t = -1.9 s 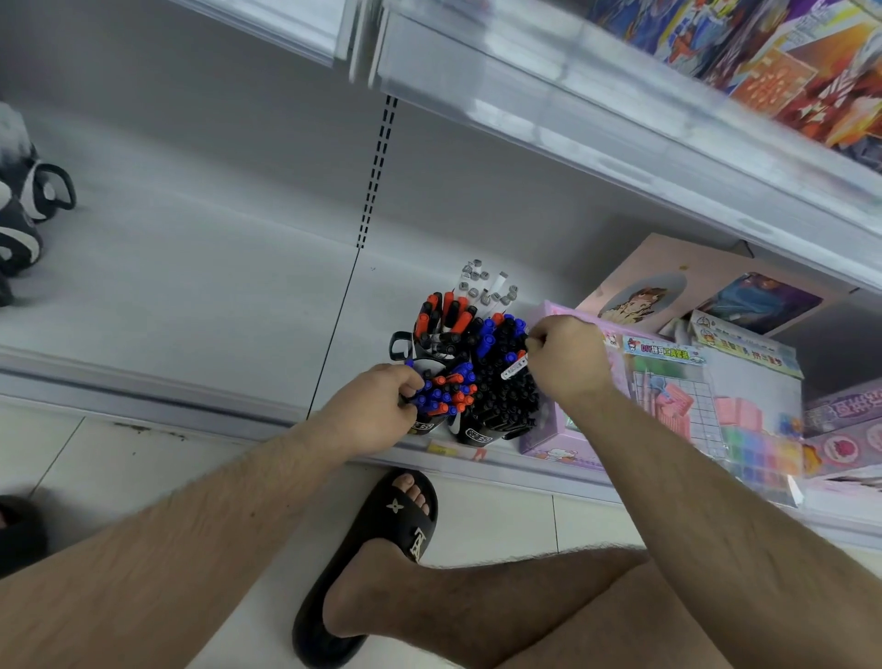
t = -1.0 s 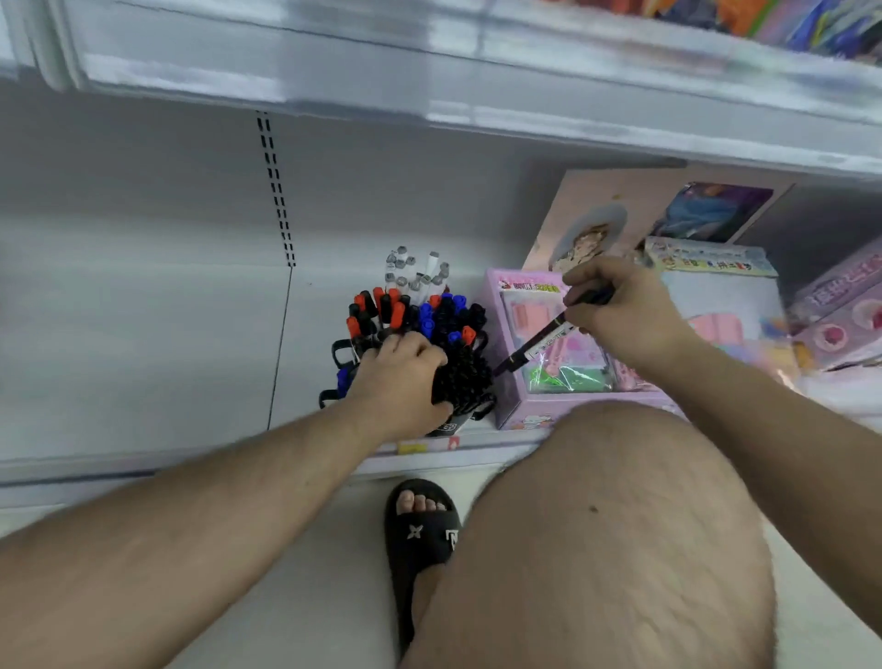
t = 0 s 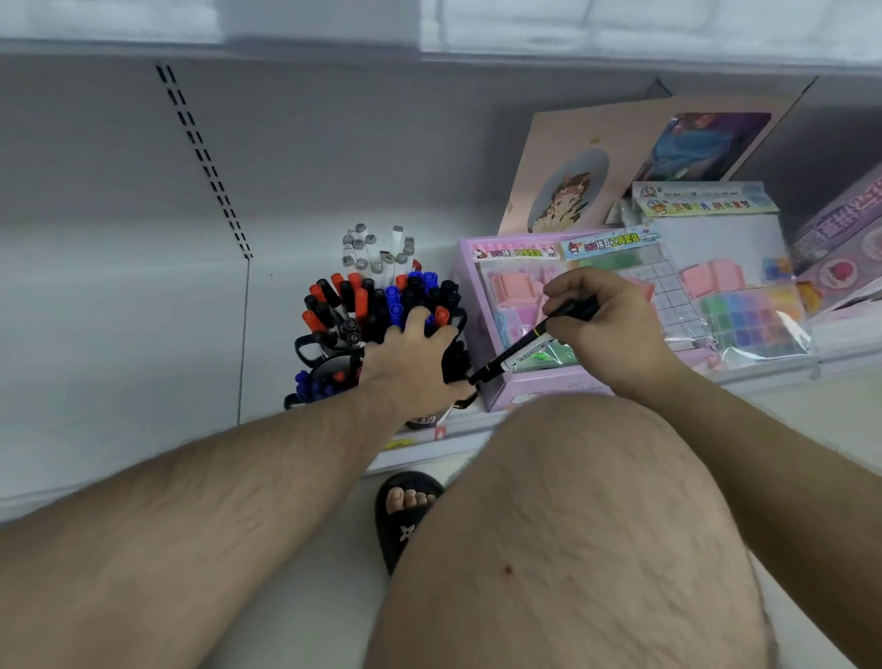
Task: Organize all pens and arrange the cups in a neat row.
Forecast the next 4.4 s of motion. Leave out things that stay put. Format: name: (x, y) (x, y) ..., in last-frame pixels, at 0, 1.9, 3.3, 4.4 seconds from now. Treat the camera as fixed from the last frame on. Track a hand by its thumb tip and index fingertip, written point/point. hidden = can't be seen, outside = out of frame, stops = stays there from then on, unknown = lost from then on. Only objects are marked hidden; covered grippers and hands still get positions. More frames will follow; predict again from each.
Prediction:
left hand: (472, 383)/(453, 325) (427, 387)/(441, 325) outside outside
right hand: (554, 323)/(546, 297) (439, 414)/(441, 374) outside outside

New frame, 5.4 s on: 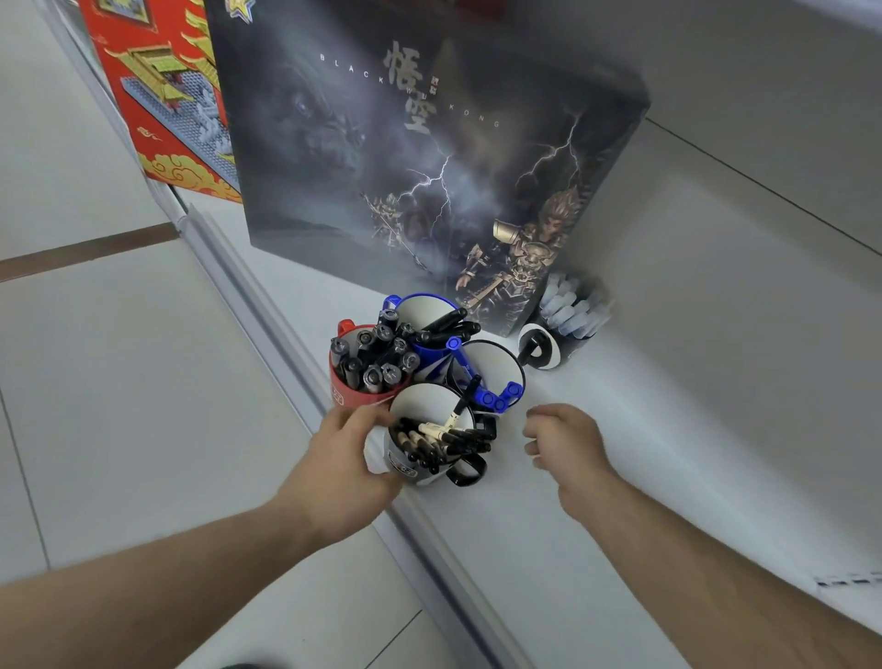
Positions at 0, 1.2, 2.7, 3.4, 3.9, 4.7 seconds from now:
black cup with a few blue pens: (485, 378) (612, 365) (603, 369) stops
black cup of black and cream pens: (433, 436) (481, 473) (656, 420) stops
red cup of black pens: (368, 367) (368, 367) (368, 367) (368, 367) (371, 385) (522, 468)
left hand: (397, 474)/(403, 419) (454, 507)/(454, 472) (477, 501)/(470, 423) (307, 397)/(319, 299) (327, 367)/(348, 338) (430, 495)/(474, 474)
right hand: (530, 430)/(524, 418) (601, 400)/(589, 391) (639, 439)/(641, 442) (432, 475)/(436, 455) (391, 453)/(422, 410) (508, 512)/(478, 520)

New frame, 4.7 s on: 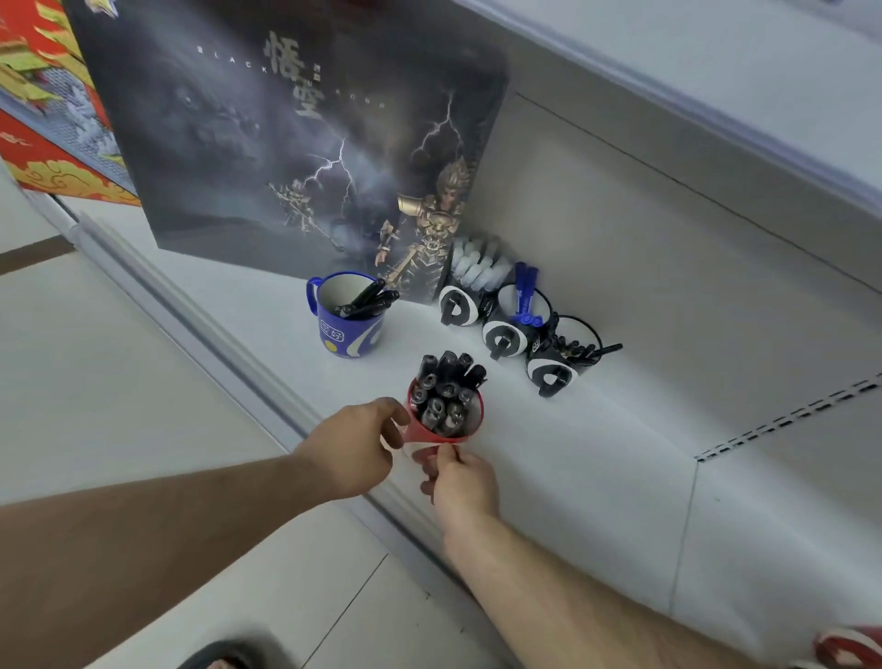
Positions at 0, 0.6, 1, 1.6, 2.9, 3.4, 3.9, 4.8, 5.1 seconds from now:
red cup of black pens: (445, 404) (629, 415) (615, 383) stops
blue cup of black pens: (350, 314) (350, 314) (350, 314) (366, 331) (636, 502) (676, 466) (674, 426) stops
left hand: (371, 444)/(409, 420) (475, 415)/(494, 389) (393, 366)/(406, 338) (342, 356)/(335, 298) (595, 556)/(601, 563) (607, 499)/(610, 465) (592, 496)/(605, 471) outside outside
right hand: (444, 448)/(419, 459) (621, 450)/(622, 446) (581, 409)/(591, 389) (496, 426)/(488, 430) (585, 531)/(579, 529) (664, 501)/(655, 494) (656, 458)/(657, 460) outside outside

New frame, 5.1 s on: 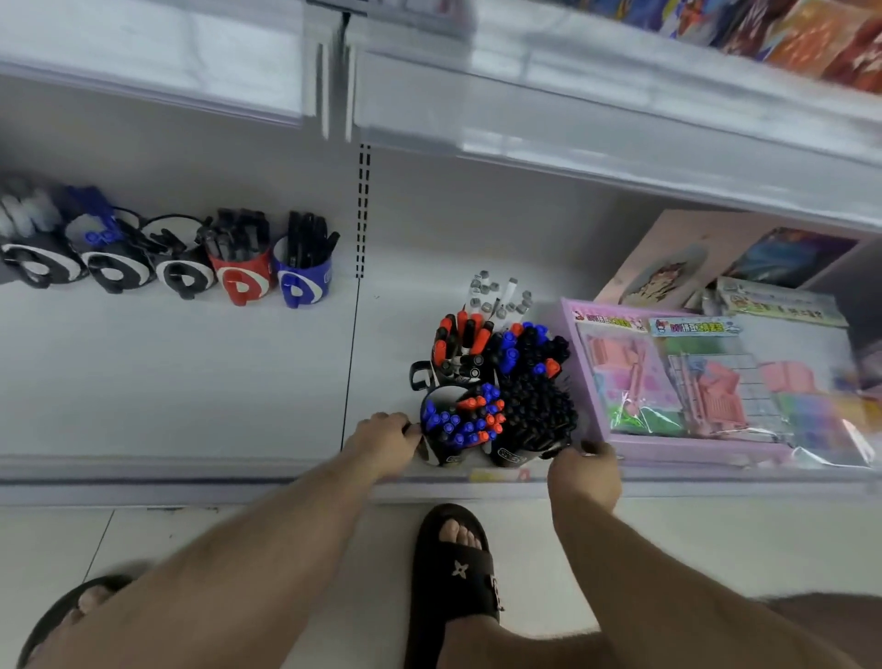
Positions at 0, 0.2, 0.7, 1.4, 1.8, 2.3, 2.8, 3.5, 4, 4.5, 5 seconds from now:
black cup of blue and red pens: (459, 422) (445, 421) (361, 388) (41, 319) outside (26, 274) (32, 266) (33, 278) stops
black cup full of black pens: (532, 419) (530, 421) (487, 420) (237, 310) (163, 309) (124, 296) (116, 278) (112, 284) stops
black cup of red and black markers: (460, 350) (460, 350) (460, 350) (460, 350) (460, 350) (460, 350) (460, 350) (460, 350) (460, 350) (444, 363) (344, 354)
black cup of blue and black markers: (529, 352) (529, 352) (529, 352) (529, 352) (529, 352) (529, 352) (529, 352) (529, 352) (529, 352) (513, 372) (455, 379)
left hand: (416, 424)/(402, 439) (403, 431)/(395, 450) (326, 406)/(319, 432) (16, 361)/(19, 379) outside (5, 306)/(23, 321) (17, 299)/(12, 311) (335, 345)/(330, 321) (435, 370)/(428, 338) (421, 388)/(423, 403) (325, 392)/(331, 410)
right hand: (576, 458)/(574, 440) (558, 455)/(553, 432) (509, 456)/(506, 465) (255, 353)/(245, 370) (177, 348)/(170, 365) (131, 345)/(116, 350) (115, 326)/(102, 328) (376, 369)/(362, 374) (550, 401)/(549, 394) (529, 409)/(529, 410) (458, 419)/(445, 435)

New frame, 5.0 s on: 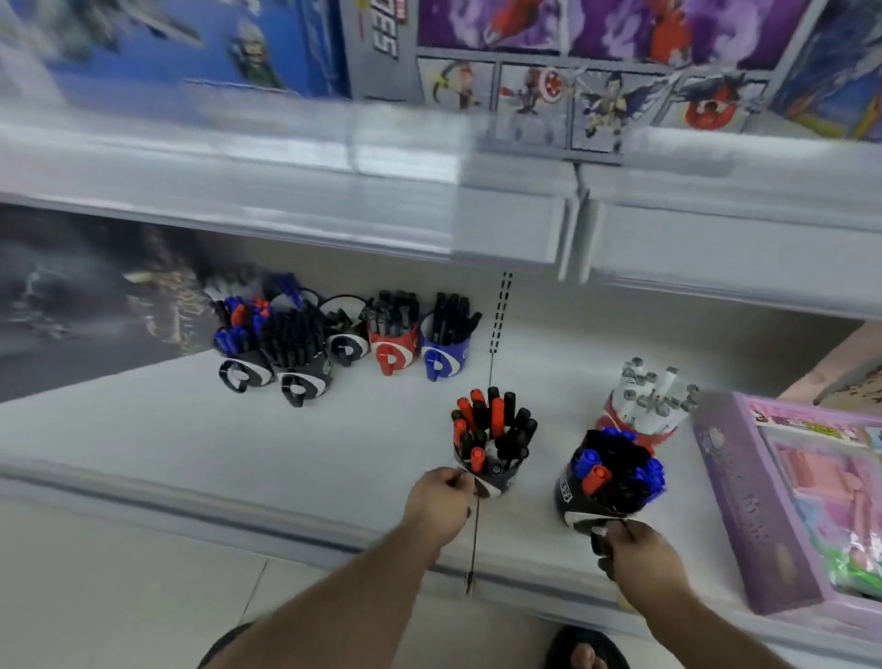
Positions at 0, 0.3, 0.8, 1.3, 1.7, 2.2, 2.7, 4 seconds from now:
black cup of red and black markers: (491, 441) (387, 409) (356, 369) (343, 367) stops
black cup of blue and black markers: (608, 481) (482, 435) (415, 395) (409, 373) stops
red cup of white pens: (644, 410) (644, 410) (644, 410) (644, 410) (644, 410) (644, 410) (619, 427) (467, 376)
left hand: (466, 477)/(473, 499) (372, 447)/(381, 462) (342, 396)/(351, 410) (348, 395)/(328, 407) (444, 426)/(423, 419) (523, 480)/(506, 462) (536, 496)/(524, 477) (405, 450)/(397, 439)
right hand: (610, 529)/(595, 548) (489, 482)/(479, 502) (415, 434)/(402, 444) (401, 406)/(398, 407) (549, 450)/(535, 456) (666, 439)/(697, 408) (657, 470)/(662, 440) (470, 409)/(456, 412)

